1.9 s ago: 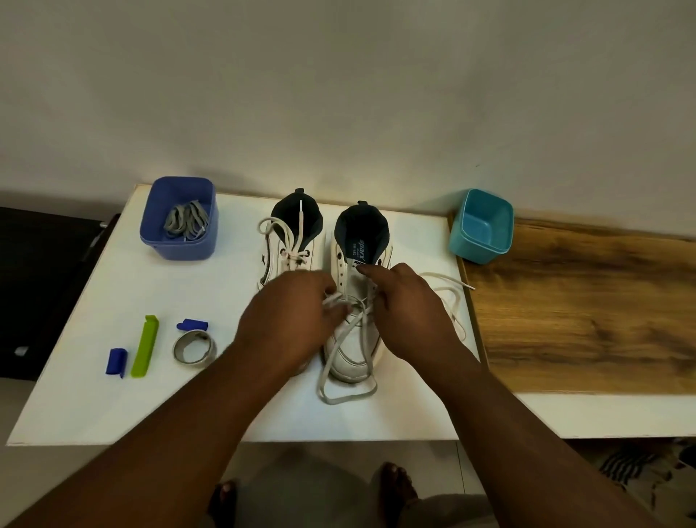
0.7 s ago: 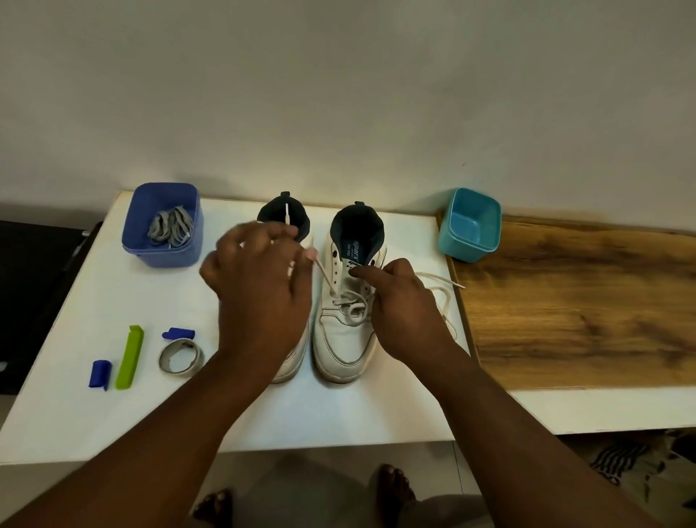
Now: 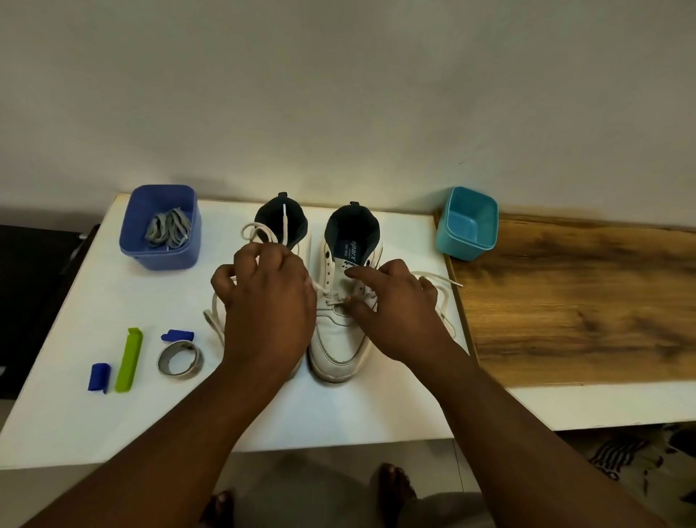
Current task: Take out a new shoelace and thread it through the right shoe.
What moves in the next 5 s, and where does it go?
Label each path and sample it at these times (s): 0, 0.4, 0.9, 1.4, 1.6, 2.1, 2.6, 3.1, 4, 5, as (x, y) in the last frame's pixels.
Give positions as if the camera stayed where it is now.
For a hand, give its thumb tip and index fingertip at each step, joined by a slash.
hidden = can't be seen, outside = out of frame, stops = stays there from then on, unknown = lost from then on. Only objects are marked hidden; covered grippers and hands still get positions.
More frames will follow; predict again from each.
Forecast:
white shoelace: (333, 298) (338, 299) (338, 302) (342, 302) (345, 305) (371, 301) (330, 271) (409, 326) (344, 308) (342, 319)
left hand: (297, 283)/(289, 275) (317, 293)/(314, 291) (317, 295)/(312, 300) (314, 285)/(308, 294) (323, 294)/(319, 298) (318, 291)/(329, 276) (314, 232)/(354, 251) (393, 367)/(403, 383) (330, 261)/(348, 272) (332, 282)/(327, 299)
right hand: (351, 294)/(350, 266) (360, 291)/(351, 288) (355, 286)/(352, 288) (365, 291)/(353, 283) (369, 302)/(353, 277) (387, 295)/(385, 296) (338, 338)/(324, 341) (432, 246)/(416, 242) (338, 286)/(330, 286) (352, 289)/(350, 295)

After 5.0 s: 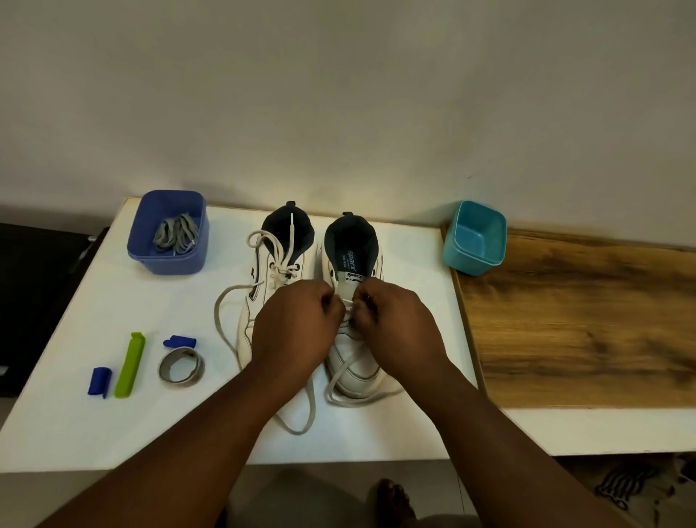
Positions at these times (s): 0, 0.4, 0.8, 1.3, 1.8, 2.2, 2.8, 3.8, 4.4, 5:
white shoelace: (347, 332) (341, 325) (341, 326) (338, 313) (343, 316) (345, 322) (352, 317) (330, 295) (338, 299) (342, 307)
left hand: (337, 294)/(332, 310) (336, 295)/(329, 319) (338, 299)/(337, 317) (310, 278)/(319, 280) (328, 277)/(331, 264) (334, 297)/(339, 290) (330, 303)/(331, 305) (263, 265)/(258, 261) (310, 274)/(309, 282) (325, 283)/(324, 290)
right hand: (358, 301)/(355, 307) (356, 308)/(361, 317) (357, 307)/(359, 316) (361, 302)/(354, 308) (363, 311)/(350, 312) (356, 327)/(363, 330) (378, 283)/(361, 275) (382, 321)/(367, 307) (364, 304)/(368, 308) (350, 321)/(366, 303)

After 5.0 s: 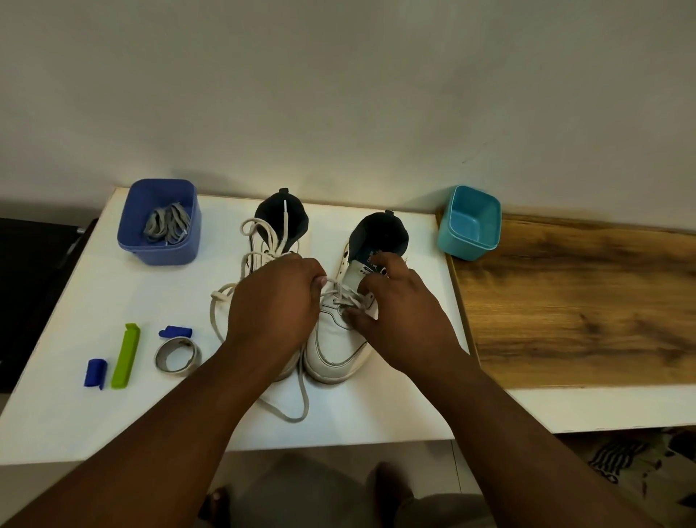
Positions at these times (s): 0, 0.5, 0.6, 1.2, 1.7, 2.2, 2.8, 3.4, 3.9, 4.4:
white sneaker: (350, 304) (354, 303) (358, 303) (366, 301) (370, 296) (370, 296) (370, 296) (361, 303) (353, 311) (361, 311)
white shoelace: (337, 294) (333, 291) (337, 290) (333, 299) (319, 290) (361, 293) (346, 311) (348, 296) (366, 309) (371, 310)
left hand: (320, 270)/(318, 277) (306, 278)/(304, 269) (310, 286)/(308, 254) (347, 287)/(337, 305) (307, 244)/(305, 210) (284, 274)/(278, 225) (327, 259)/(341, 273) (340, 264)/(348, 254) (352, 295)/(350, 294) (357, 296)/(355, 297)
right hand: (346, 307)/(361, 289) (346, 310)/(364, 291) (350, 310)/(366, 290) (354, 316)/(367, 277) (331, 333)/(314, 330) (422, 236)/(423, 227) (339, 293)/(330, 285) (383, 288)/(383, 298) (377, 295)/(373, 299) (382, 304)/(373, 298)

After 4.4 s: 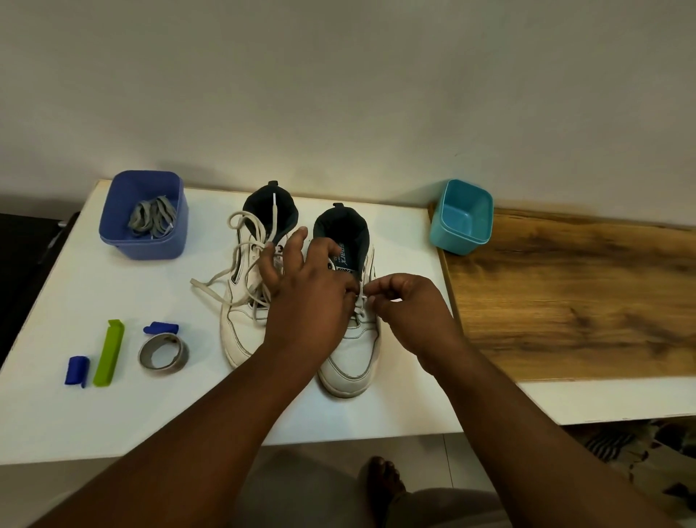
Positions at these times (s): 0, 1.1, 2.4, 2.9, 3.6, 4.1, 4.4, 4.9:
white shoelace: (362, 305) (377, 281) (358, 295) (356, 297) (354, 300) (298, 307) (333, 269) (349, 296)
left hand: (348, 290)/(346, 291) (364, 321)/(336, 283) (346, 323)/(328, 274) (339, 291)/(330, 276) (336, 291)/(323, 260) (291, 238)/(302, 189) (244, 251)/(250, 221) (340, 265)/(336, 235)
right hand: (373, 299)/(364, 293) (452, 255)/(458, 239) (378, 284)/(373, 277) (375, 282)/(374, 277) (363, 298)/(378, 272) (308, 355)/(299, 351) (405, 259)/(402, 268) (351, 286)/(337, 294)

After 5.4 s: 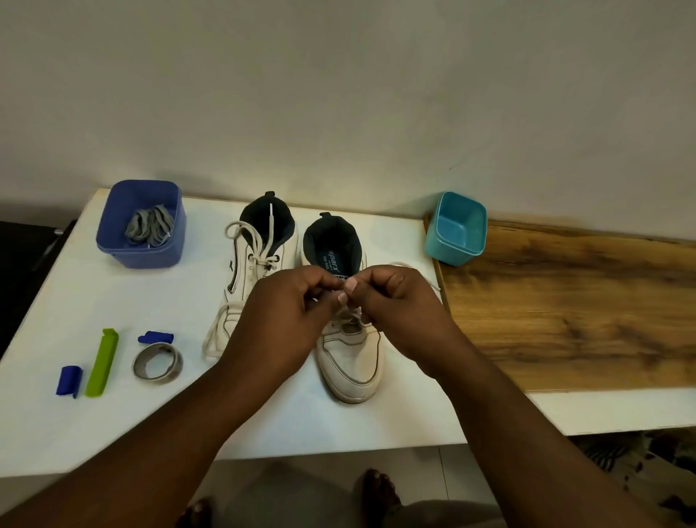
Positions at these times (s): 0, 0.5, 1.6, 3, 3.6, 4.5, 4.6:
white shoelace: (346, 305) (341, 304) (350, 313) (387, 288) (383, 288) (379, 295) (378, 295)
left hand: (342, 290)/(346, 284) (333, 291)/(336, 278) (336, 300)/(341, 296) (311, 297)/(337, 292) (321, 297)/(335, 293) (328, 300)/(335, 297) (327, 300)/(335, 297)
right hand: (351, 282)/(345, 299) (356, 296)/(361, 299) (361, 303)/(356, 309) (462, 266)/(464, 253) (425, 269)/(431, 250) (396, 284)/(396, 287) (407, 281)/(406, 282)

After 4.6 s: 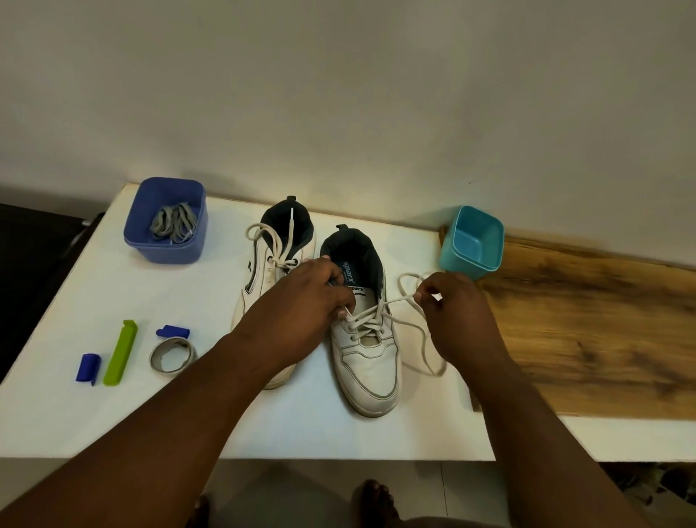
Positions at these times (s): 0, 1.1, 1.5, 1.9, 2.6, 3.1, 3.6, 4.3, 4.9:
white sneaker: (361, 323) (353, 313) (353, 313) (353, 313) (355, 326) (355, 326) (354, 332) (348, 328) (344, 330)
white shoelace: (391, 304) (416, 289) (362, 263) (417, 319) (352, 334) (348, 340) (345, 339) (339, 315) (346, 334)
left hand: (341, 306)/(349, 304) (393, 294)/(401, 313) (341, 243)/(364, 249) (398, 351)/(416, 368) (340, 268)/(314, 309) (332, 290)/(335, 307) (333, 292)/(338, 309) (308, 263)/(320, 269) (331, 304)/(327, 282)
right hand: (421, 292)/(420, 293) (443, 246)/(445, 238) (337, 324)/(330, 327) (434, 250)/(410, 253) (363, 296)/(353, 292) (355, 304)/(351, 287) (354, 308)/(349, 301) (366, 304)/(351, 272) (338, 379)/(366, 371)

